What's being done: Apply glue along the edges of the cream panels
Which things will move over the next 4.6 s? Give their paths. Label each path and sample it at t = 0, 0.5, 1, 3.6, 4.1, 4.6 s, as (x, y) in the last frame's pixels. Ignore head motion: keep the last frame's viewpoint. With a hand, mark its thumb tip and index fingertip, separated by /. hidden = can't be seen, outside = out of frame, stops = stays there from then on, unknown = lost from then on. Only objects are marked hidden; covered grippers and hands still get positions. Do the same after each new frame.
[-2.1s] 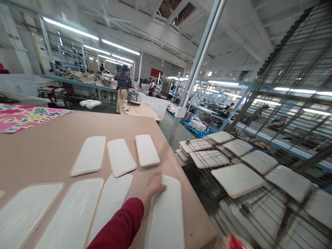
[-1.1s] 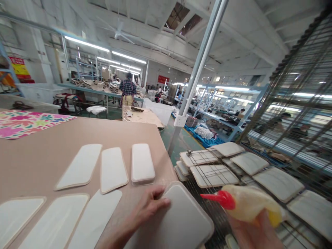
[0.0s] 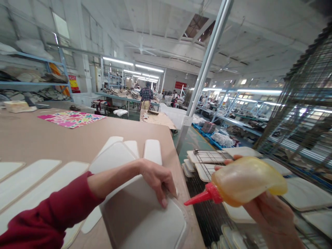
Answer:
long cream panel: (139, 204) (140, 215) (140, 218) (120, 204) (133, 205) (136, 206)
glue bottle with red nozzle: (243, 182) (239, 188) (239, 187) hidden hidden hidden
left hand: (164, 218)/(172, 215) (167, 223)/(178, 225) (167, 225)/(179, 226) (150, 167)/(150, 170) (151, 164)/(151, 166) (151, 162)/(151, 163)
right hand: (261, 185)/(240, 160) (259, 189)/(233, 160) (258, 193)/(232, 161) unknown

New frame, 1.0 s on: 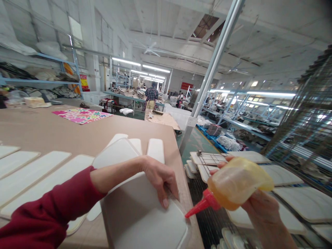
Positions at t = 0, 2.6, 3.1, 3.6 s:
long cream panel: (141, 204) (124, 192) (135, 195) (138, 196)
left hand: (165, 212)/(177, 215) (152, 161)/(152, 164) (153, 159)/(153, 161) (153, 157)/(154, 159)

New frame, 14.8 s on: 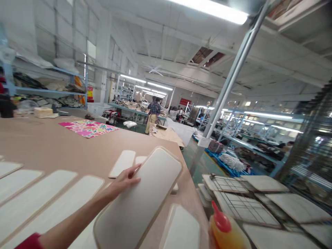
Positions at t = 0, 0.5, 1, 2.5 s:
long cream panel: (141, 199) (150, 211) outside (125, 232)
glue bottle with red nozzle: hidden hidden (251, 206) (235, 235)
left hand: (141, 179)/(142, 164) (143, 198)/(149, 180) (142, 220)/(154, 201) (132, 203)/(144, 186)

